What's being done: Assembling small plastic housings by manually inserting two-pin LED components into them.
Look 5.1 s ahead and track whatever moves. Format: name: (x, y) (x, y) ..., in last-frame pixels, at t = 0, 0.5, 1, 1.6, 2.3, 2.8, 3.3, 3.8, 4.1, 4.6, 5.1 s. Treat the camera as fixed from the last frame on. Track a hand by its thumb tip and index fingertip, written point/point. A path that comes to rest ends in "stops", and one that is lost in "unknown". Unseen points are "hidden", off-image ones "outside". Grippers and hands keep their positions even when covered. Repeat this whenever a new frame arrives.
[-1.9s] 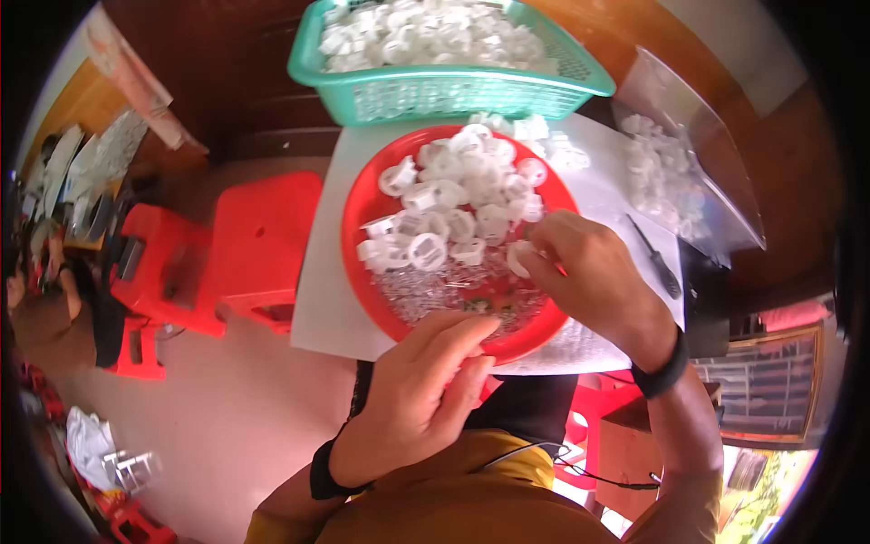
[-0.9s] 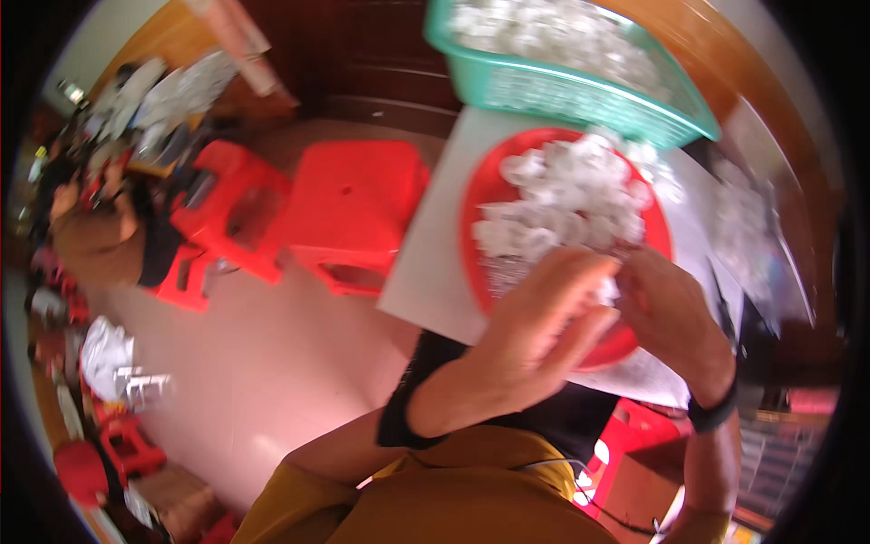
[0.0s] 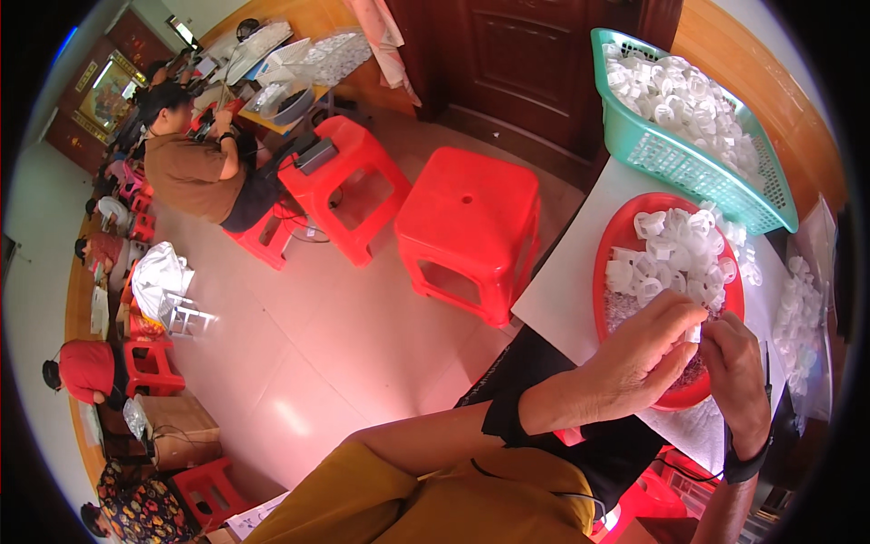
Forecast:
white plastic housing: (693, 332) (683, 332) (694, 354) (689, 367) (682, 377) stops
clear two-pin LED: hidden hidden (706, 369) (706, 386) (694, 392) (697, 390) (695, 390) stops
left hand: (686, 347)/(707, 315) (677, 353)/(693, 313) (691, 358)/(702, 321) (699, 350)/(695, 335) (697, 334)/(687, 361) (698, 333)/(683, 364) (704, 336)/(687, 367) (705, 337)/(685, 365) (704, 334)/(680, 361) (696, 363)/(687, 358) (698, 364)/(687, 359)
right hand: (706, 339)/(710, 336) (715, 339)/(721, 336) (713, 378)/(709, 372) (714, 392)/(707, 388) (704, 396)/(695, 401) (704, 395)/(699, 398) (699, 393)/(703, 395) (700, 392)/(709, 394) (697, 399)/(698, 402) stops

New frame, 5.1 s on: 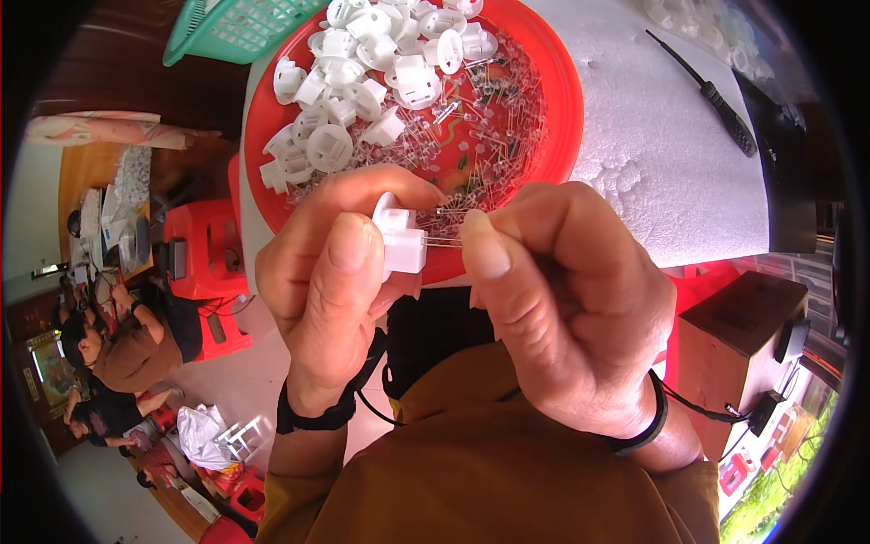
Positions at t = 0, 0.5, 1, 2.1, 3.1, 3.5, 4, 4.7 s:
white plastic housing: (398, 239) (404, 225) (409, 227) (417, 221) (427, 250) (398, 243) (652, 55) hidden
clear two-pin LED: (455, 243) (455, 231) (460, 227) (437, 256) hidden hidden hidden hidden
left hand: (334, 224)/(416, 184) (342, 174)/(431, 181) (345, 193)/(428, 180) (386, 236)/(387, 207) (401, 259)/(402, 233) (352, 260)/(366, 235) (280, 287)/(333, 243) (354, 253)/(380, 224)
right hand: (473, 237)/(484, 241) (482, 223)/(477, 249) (485, 215)/(481, 245) (437, 287)/(474, 211) (470, 301)/(456, 257) (436, 324)/(452, 292) (396, 393)/(439, 350) unknown

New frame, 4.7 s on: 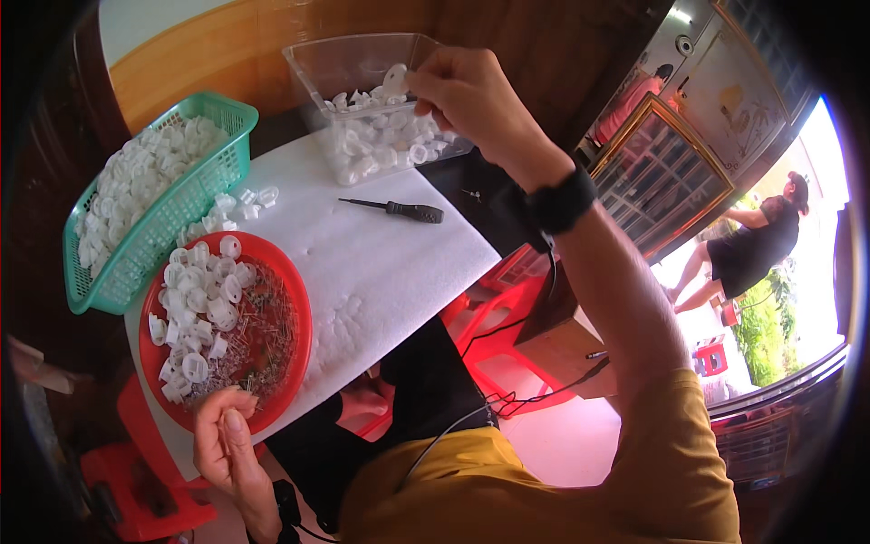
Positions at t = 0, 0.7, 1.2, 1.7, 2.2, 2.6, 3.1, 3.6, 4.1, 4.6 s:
white plastic housing: (217, 347) (217, 347) (217, 347) (231, 337) (234, 380) (198, 373) (205, 380) (215, 382) (227, 377) (239, 374)
left hand: (228, 413)/(235, 396) (242, 426)/(245, 405) (285, 426)/(277, 411) (281, 426)/(274, 410) (240, 399)/(203, 362) (206, 398)/(173, 357) (204, 399)/(182, 362) (208, 396)/(198, 356) (231, 393)/(212, 345) (247, 391)/(228, 349)
right hand: (405, 78)/(411, 91) (270, 313)/(255, 294) (253, 317)/(239, 310) (243, 329)/(250, 324) (220, 354)/(243, 370) (216, 328)/(228, 336) (271, 348)/(271, 334) (269, 338)/(266, 331) (279, 337)/(265, 333) (270, 351)/(264, 345)

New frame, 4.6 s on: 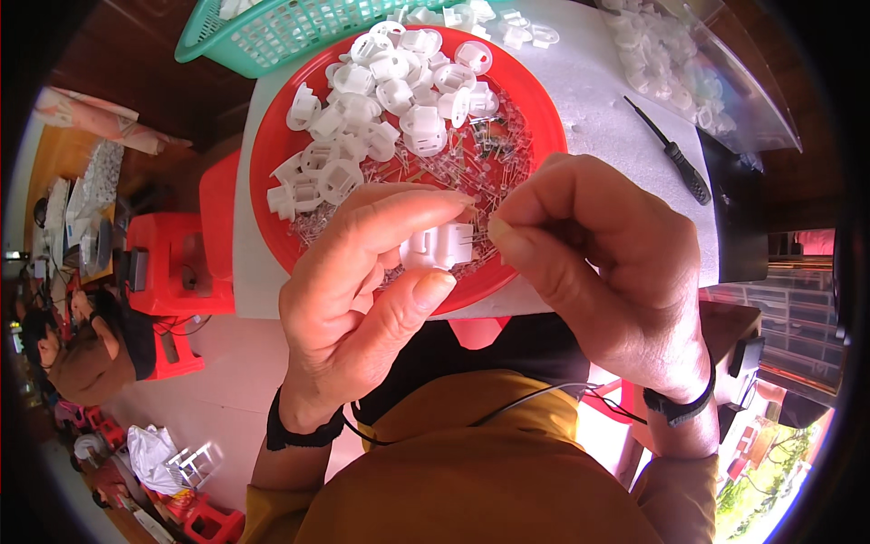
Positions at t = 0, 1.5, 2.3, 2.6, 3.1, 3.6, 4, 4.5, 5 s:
white plastic housing: (438, 245) (414, 249) (412, 255) (416, 253) (421, 246) (423, 250) (423, 247) (432, 223) (429, 240)
clear two-pin LED: (488, 228) (467, 246) (459, 244) (456, 255) (464, 247) (464, 249) (448, 251) (451, 255) (439, 274)
left hand: (441, 281)/(450, 202) (351, 227)/(435, 205) (350, 209)/(438, 213) (358, 205)/(440, 209) (366, 215)/(432, 210) (375, 225)/(432, 212) (372, 242)/(434, 208) (397, 269)/(415, 201) (378, 248)/(387, 209)
right hand: (516, 242)/(512, 230) (485, 241)/(490, 249) (473, 252)/(482, 248) (470, 251)/(483, 240) (482, 243)/(486, 238) (481, 239)/(489, 244) (459, 252)/(470, 250) (465, 273)/(477, 266) (445, 295)/(475, 198)

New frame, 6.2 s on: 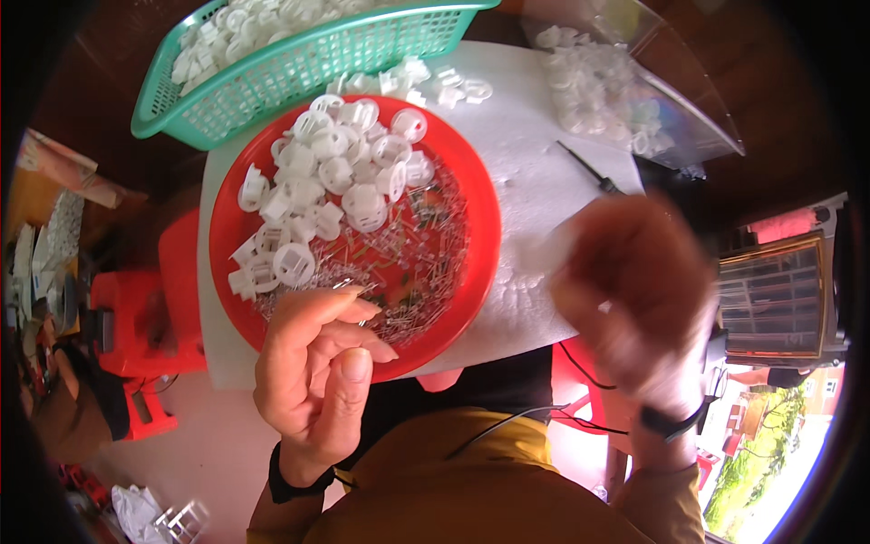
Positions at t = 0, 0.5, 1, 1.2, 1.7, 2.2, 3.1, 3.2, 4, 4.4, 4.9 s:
white plastic housing: (393, 181) (393, 181) (400, 178) (409, 178) (353, 297) (345, 301) (347, 319) (348, 317) (362, 319) (382, 323) (378, 329)
clear two-pin LED: hidden hidden hidden hidden hidden hidden hidden hidden (397, 249) (423, 290) (421, 314)
left hand: (367, 356)/(359, 301) (402, 338)/(407, 314) (415, 340)/(418, 319) (409, 338)/(415, 318) (384, 322)/(359, 250) (362, 328)/(333, 265) (359, 340)/(336, 275) (357, 340)/(334, 275) (372, 338)/(354, 272) (384, 342)/(376, 274) (346, 339)/(373, 269)
right hand: (567, 285)/(587, 230) (685, 84)/(673, 73) (420, 191)/(409, 156) (433, 189)/(432, 167) (403, 307)/(378, 262) (430, 249)/(422, 235) (400, 268)/(399, 254) (399, 270)/(398, 256) (425, 256)/(417, 242) (443, 298)/(445, 276) (445, 328)/(442, 308)

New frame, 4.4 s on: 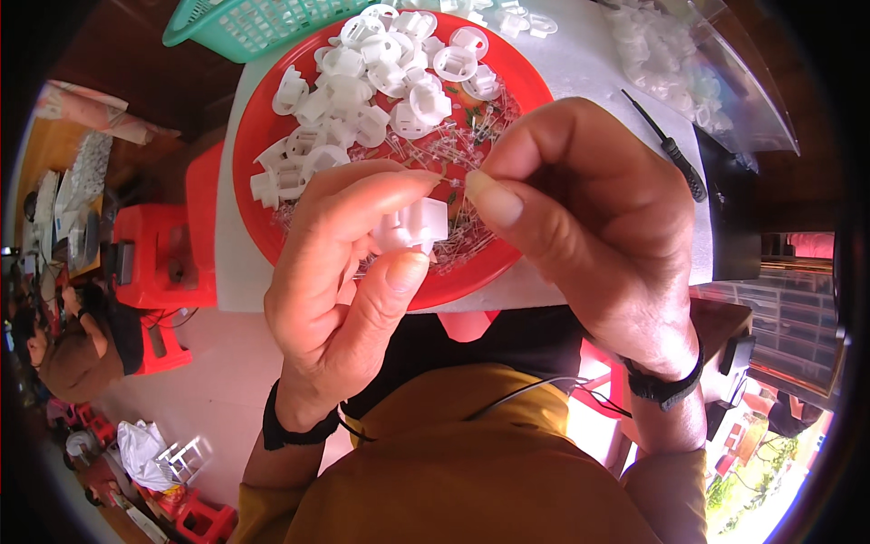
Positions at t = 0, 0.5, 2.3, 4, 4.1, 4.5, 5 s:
white plastic housing: (412, 226) (407, 231) (412, 241) (442, 230) (442, 230) (443, 234) (447, 238)
clear two-pin LED: (465, 194) (459, 226) hidden (447, 260) (449, 259) (458, 261) (456, 269)
left hand: (411, 259)/(409, 173) (365, 241)/(406, 169) (350, 214)/(416, 183) (404, 231)/(408, 213) (404, 233)/(408, 216) (406, 239)/(410, 222) (410, 238)/(414, 221)
right hand: (488, 205)/(492, 181) (486, 247)/(484, 223) unknown

